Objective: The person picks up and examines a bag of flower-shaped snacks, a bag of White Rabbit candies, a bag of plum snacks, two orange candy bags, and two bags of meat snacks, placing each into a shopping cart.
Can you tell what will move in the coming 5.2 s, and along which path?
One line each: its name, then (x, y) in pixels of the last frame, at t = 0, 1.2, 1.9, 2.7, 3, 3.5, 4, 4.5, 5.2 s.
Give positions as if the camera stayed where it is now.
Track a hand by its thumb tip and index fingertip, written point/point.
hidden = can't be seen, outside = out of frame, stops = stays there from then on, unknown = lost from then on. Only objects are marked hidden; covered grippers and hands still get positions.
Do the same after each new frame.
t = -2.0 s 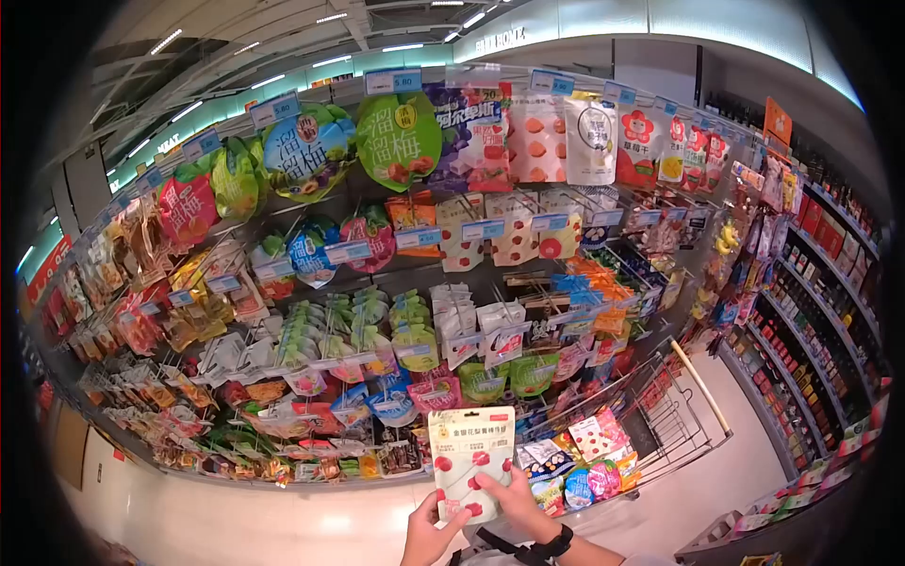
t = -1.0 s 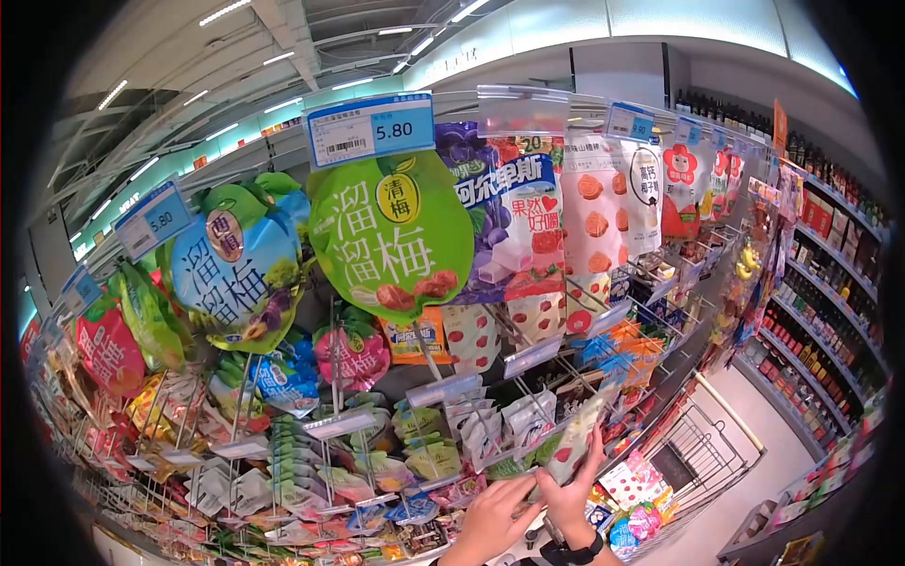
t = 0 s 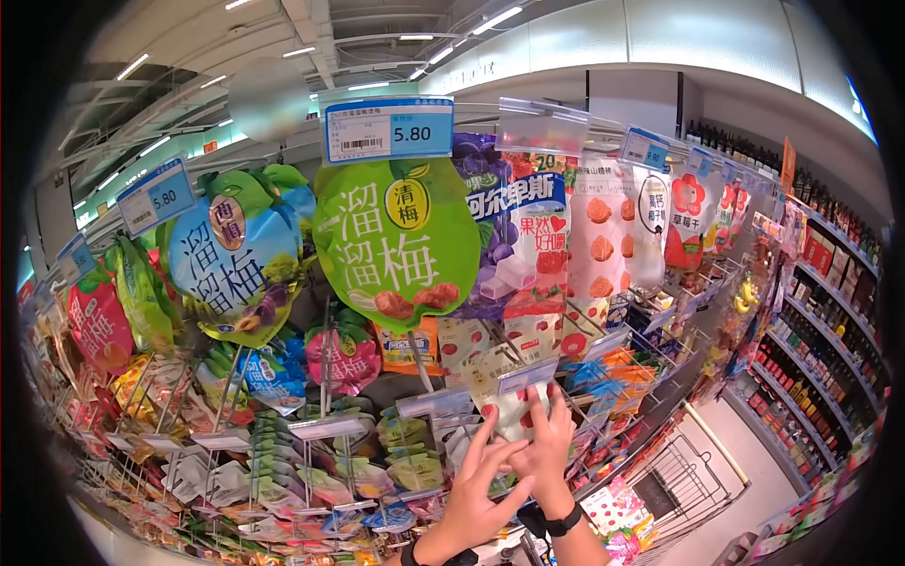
pale green lollipop bag with red candy pictures: (520, 410) (472, 359) stops
cream bag of red flower-shaped lollipops: (608, 511) (608, 511) (608, 511) (608, 511) (611, 507) (604, 519) (590, 540) outside outside
left hand: (533, 481)/(525, 441) outside outside outside outside/(469, 565) unknown
right hand: (499, 436)/(532, 390) outside outside (630, 521)/(629, 519) (618, 517)/(620, 520) unknown

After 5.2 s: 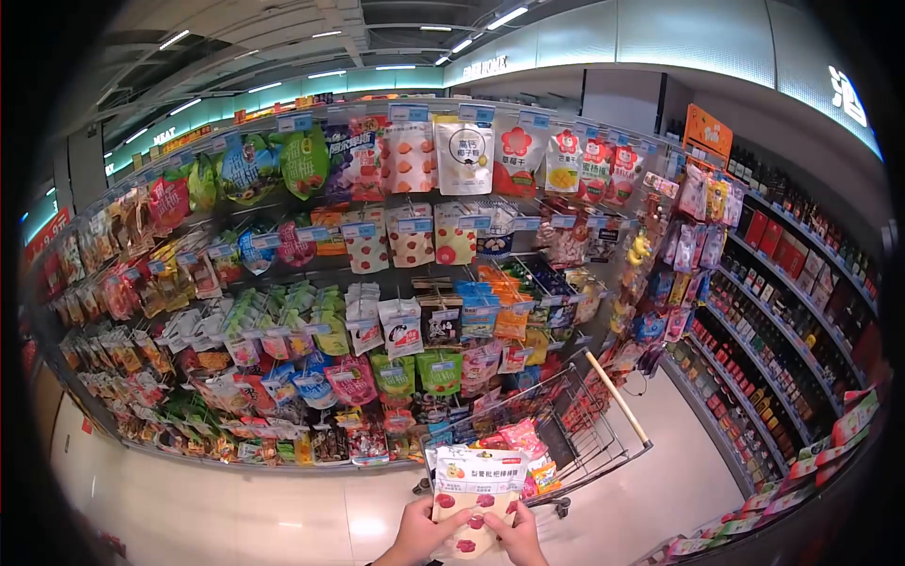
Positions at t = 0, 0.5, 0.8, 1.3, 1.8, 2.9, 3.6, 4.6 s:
cream bag of red flower-shaped lollipops: (477, 499) (460, 420) (436, 363) (448, 292) (444, 261) (412, 242) stops
blue and white White Rabbit candy bag: (454, 460) (454, 460) (454, 460) (454, 460) (454, 460) (454, 460) (454, 460) (431, 458)
left hand: (464, 511)/(460, 494) (474, 465)/(446, 414) (416, 388)/(437, 380) (415, 309)/(416, 292) (403, 244)/(400, 228) (431, 383)/(436, 372) (398, 493)/(391, 494) (451, 457)/(445, 447)
right hand: (485, 510)/(490, 497) (472, 442)/(471, 428) (423, 402)/(426, 371) (430, 311)/(448, 293) (445, 276)/(449, 269) (485, 384)/(483, 385) (484, 460)/(480, 467) (488, 470)/(489, 472)

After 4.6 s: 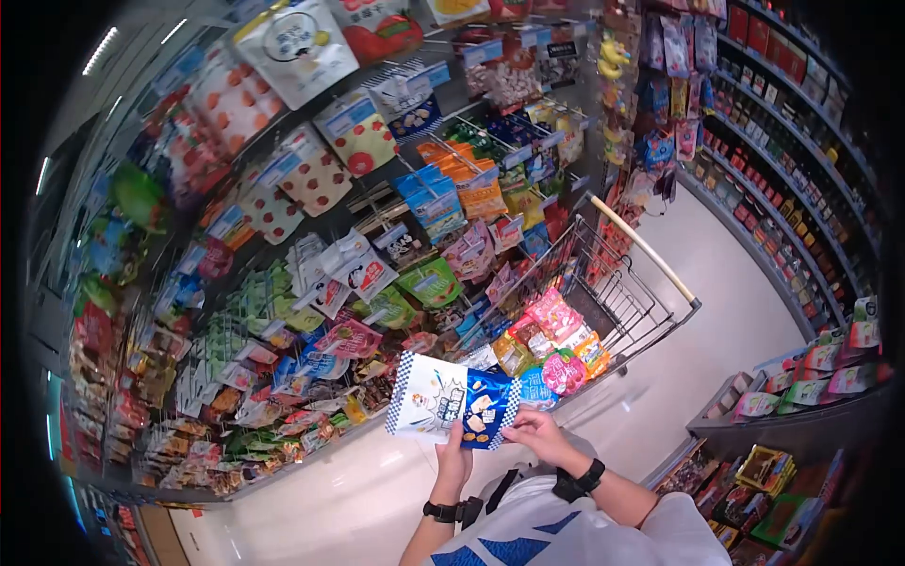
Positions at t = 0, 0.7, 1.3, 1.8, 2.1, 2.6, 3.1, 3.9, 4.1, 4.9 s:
blue and white White Rabbit candy bag: (452, 402) (524, 395) (665, 333) (609, 317) (576, 275) (534, 148) (479, 135) (438, 111) (424, 111) (412, 106)
left hand: (460, 424)/(451, 406) (531, 453)/(525, 427) (729, 396)/(690, 356) (646, 353)/(643, 325) (637, 300)/(612, 276) (524, 124)/(498, 106) (427, 86)/(425, 62) (435, 113)/(410, 95) (458, 239)/(438, 235) (491, 443)/(486, 451)
right hand: (507, 428)/(509, 428) (592, 465)/(585, 426) (711, 386)/(719, 354) (679, 393)/(680, 369) (654, 322)/(649, 296) (577, 166)/(570, 156) (517, 139)/(512, 131) (458, 118)/(455, 116) (438, 117)/(435, 117) (533, 326)/(531, 328)

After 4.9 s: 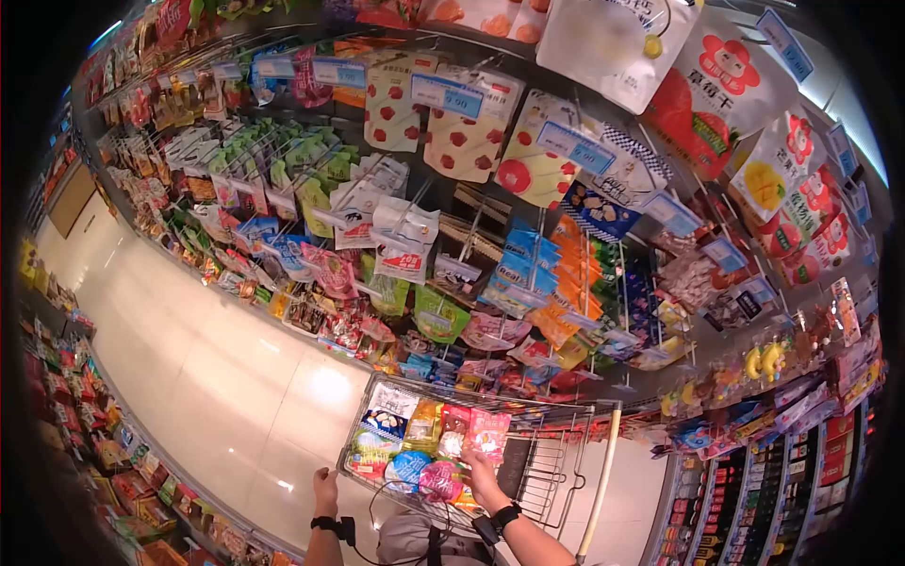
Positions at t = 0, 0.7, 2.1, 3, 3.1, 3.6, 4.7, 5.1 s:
blue and white White Rabbit candy bag: (389, 412) (389, 412) (471, 458) (519, 542) (524, 547) (541, 551) (503, 538) (518, 529)
left hand: (335, 472)/(325, 469) (352, 441)/(348, 442) (356, 438)/(350, 434) outside/(496, 549) outside/(501, 556) outside/(505, 554) outside/(491, 543) outside/(508, 552)
right hand: (466, 454)/(463, 452) (446, 471)/(444, 474) (482, 483)/(491, 485) outside/(529, 555) outside/(534, 558) outside/(559, 556) outside outside

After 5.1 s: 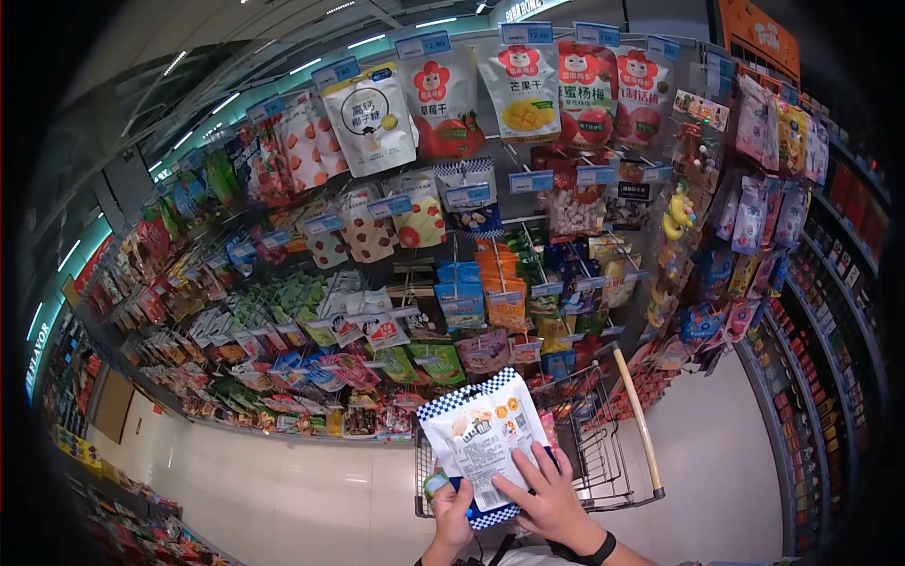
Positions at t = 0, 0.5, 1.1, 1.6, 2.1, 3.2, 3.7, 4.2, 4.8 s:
blue and white White Rabbit candy bag: (486, 447) (540, 416) (511, 268) (500, 237) (492, 229) (488, 228) (486, 224) (483, 223) (482, 231)
left hand: (463, 479)/(479, 464) (504, 488)/(492, 436) (469, 287)/(458, 258) (458, 210)/(463, 183) (452, 189)/(454, 179) (455, 196)/(457, 180) (460, 217)/(463, 200) (475, 230)/(471, 204) (481, 240)/(482, 217)
right hand: (515, 510)/(493, 479) (527, 442)/(531, 411) (522, 304)/(527, 289) (507, 264)/(512, 252) (500, 256)/(504, 245) (491, 255)/(493, 243) stops

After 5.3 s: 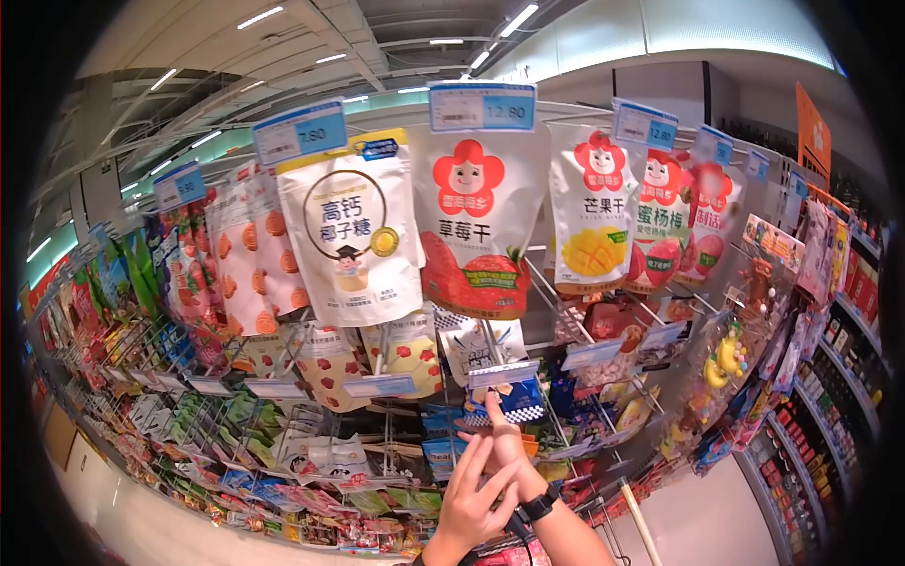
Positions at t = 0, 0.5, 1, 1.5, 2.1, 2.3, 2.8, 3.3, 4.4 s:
blue and white White Rabbit candy bag: (498, 379) (482, 350) stops
left hand: (517, 484)/(519, 458) outside outside outside outside outside outside unknown
right hand: (490, 408)/(477, 409) outside outside outside outside outside outside outside unknown

